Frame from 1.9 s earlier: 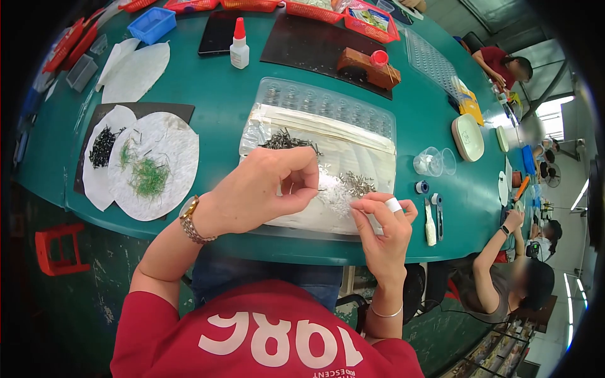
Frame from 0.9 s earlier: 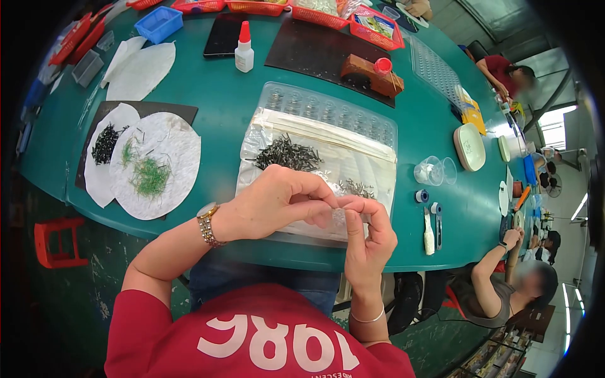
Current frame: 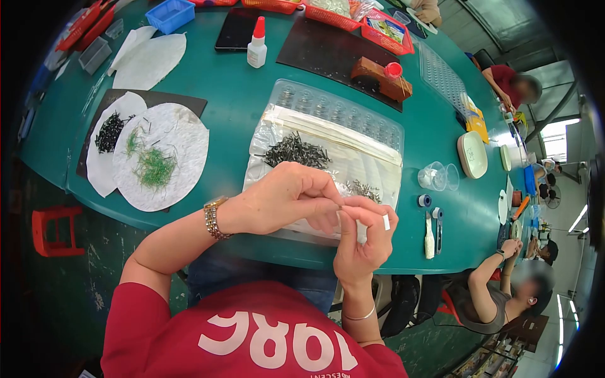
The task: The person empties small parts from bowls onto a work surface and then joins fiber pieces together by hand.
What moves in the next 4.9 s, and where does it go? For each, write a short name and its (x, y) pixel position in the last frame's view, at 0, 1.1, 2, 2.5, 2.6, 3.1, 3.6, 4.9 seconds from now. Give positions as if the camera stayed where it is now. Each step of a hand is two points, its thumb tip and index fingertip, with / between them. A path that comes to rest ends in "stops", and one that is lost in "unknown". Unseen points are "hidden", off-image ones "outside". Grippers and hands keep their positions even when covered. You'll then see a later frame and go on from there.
left hand: (331, 208)/(336, 209) (332, 208)/(334, 210) (330, 206)/(330, 209) (333, 206)/(335, 209) (333, 205)/(336, 208) (330, 203)/(330, 201) stops

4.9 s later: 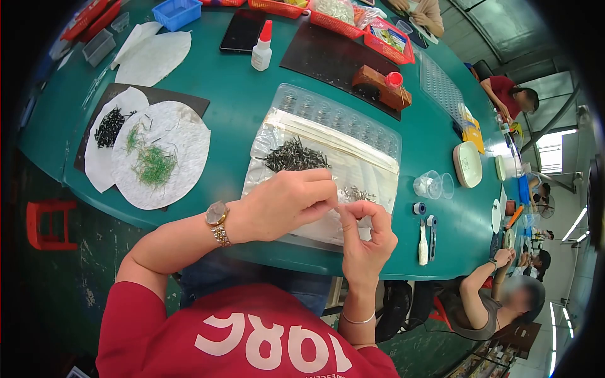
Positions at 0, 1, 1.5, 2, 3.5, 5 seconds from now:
small dark fiber piece: (338, 205) (340, 215) (344, 213) (307, 98) hidden hidden
left hand: (324, 207)/(327, 203) (329, 217)/(334, 210) (329, 215)/(334, 207) (332, 220)/(353, 211) (315, 170)/(319, 157) (298, 193)/(305, 190)
right hand: (339, 211)/(346, 207) (343, 221)/(346, 218) (344, 217)/(349, 216) (314, 102)/(318, 102) (310, 103)/(316, 106) (351, 233)/(357, 231)

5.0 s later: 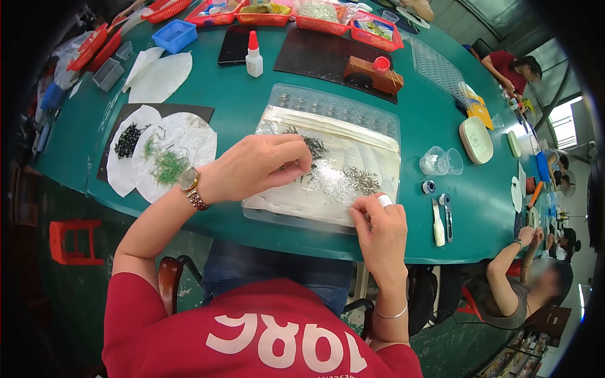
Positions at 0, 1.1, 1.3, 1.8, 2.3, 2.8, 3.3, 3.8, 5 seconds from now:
small dark fiber piece: (307, 174) (325, 181) (327, 180) (323, 180) (325, 178) (324, 178) (322, 180) (315, 186) (328, 184)
left hand: (294, 174)/(298, 169) (314, 182)/(319, 179) (316, 181)/(323, 180) (316, 182)/(319, 182) (316, 178)/(321, 178) (315, 178)/(318, 177) (311, 181)/(313, 177) (310, 184)/(311, 182) (317, 188)/(319, 183)
right hand: (354, 212)/(359, 209) (337, 180)/(336, 177) (336, 178)/(331, 174) (327, 184)/(328, 176) (388, 192)/(390, 186) (383, 200)/(387, 197) (378, 201)/(382, 197) (379, 201)/(386, 197) (353, 184)/(359, 183)

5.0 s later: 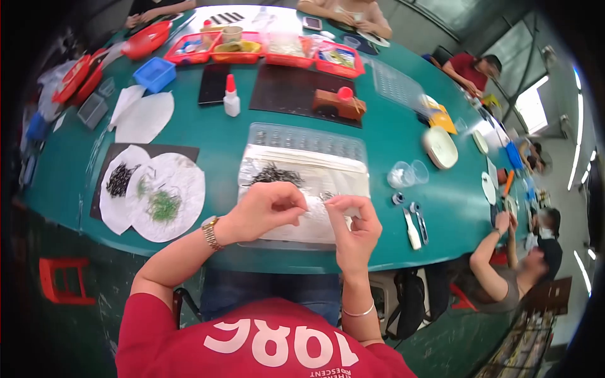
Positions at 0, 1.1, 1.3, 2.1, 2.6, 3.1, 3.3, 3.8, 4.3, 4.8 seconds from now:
black smartphone: (214, 84) (214, 84) (214, 84) (214, 84) (214, 84) (214, 84) (216, 83) (214, 93) (209, 92) (204, 93)
small dark fiber piece: (307, 209) (304, 202) (302, 200) (304, 202) (281, 130) hidden hidden hidden hidden hidden
left hand: (298, 213)/(299, 209) (295, 206)/(294, 200) (296, 207)/(296, 190) (295, 205)/(299, 187) (287, 196)/(294, 184) (207, 96)/(209, 87) (223, 87)/(204, 71) (229, 86)/(208, 66) (220, 90)/(202, 67) (193, 297)/(196, 293)
right hand: (328, 206)/(334, 205) (309, 204)/(316, 206) (305, 205)/(309, 204) (310, 206)/(312, 203) (288, 132)/(289, 130) (285, 134)/(284, 132) (316, 149)/(315, 146) (396, 217)/(394, 212) (393, 216)/(389, 213) (328, 305)/(327, 295)

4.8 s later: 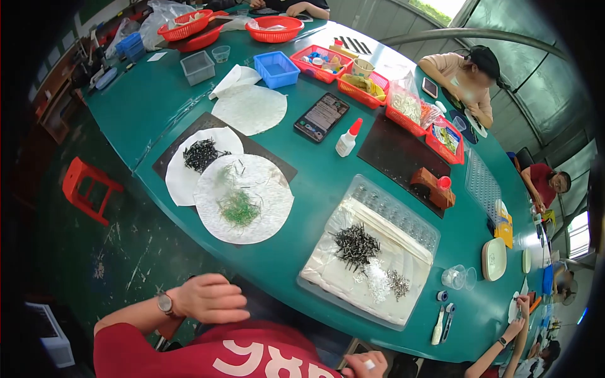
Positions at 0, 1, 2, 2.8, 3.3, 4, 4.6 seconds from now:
left hand: (228, 305)/(236, 305) (211, 280)/(212, 279) (220, 256)/(226, 255) (220, 266)/(216, 259) (324, 290)/(327, 289) (346, 267)/(349, 265) (362, 271)/(370, 270)
right hand: (344, 363)/(349, 356) (343, 357)/(342, 358) (374, 343)/(359, 348) (377, 355)/(366, 352) (390, 352)/(389, 347) (359, 294)/(360, 292) (397, 292)/(399, 290)

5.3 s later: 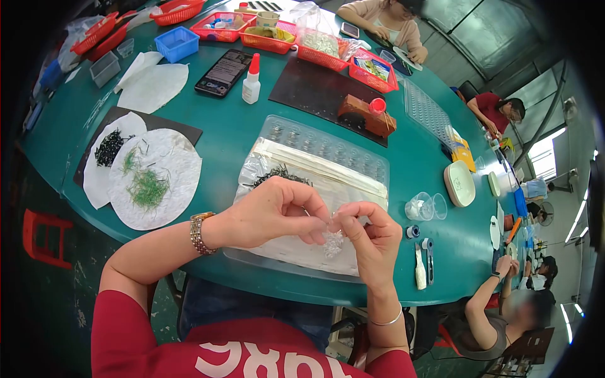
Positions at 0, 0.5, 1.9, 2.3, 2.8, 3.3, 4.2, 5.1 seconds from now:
small dark fiber piece: (331, 225) (328, 224) (328, 239) (330, 239) (327, 234) (325, 232) (327, 240) (303, 132)
left hand: (319, 225)/(326, 224) (320, 227)/(325, 231) (318, 239)/(322, 239) (319, 239)/(324, 239) (319, 235)/(323, 236) (320, 234)/(323, 238) (318, 236)/(315, 220) (313, 251)/(334, 236)
right hand: (342, 218)/(340, 211) (334, 221)/(330, 220) (359, 249)/(365, 247) (363, 252)/(368, 246) (352, 232)/(349, 226) (332, 236)/(328, 228) (331, 242)/(334, 238) (310, 137)/(313, 133)

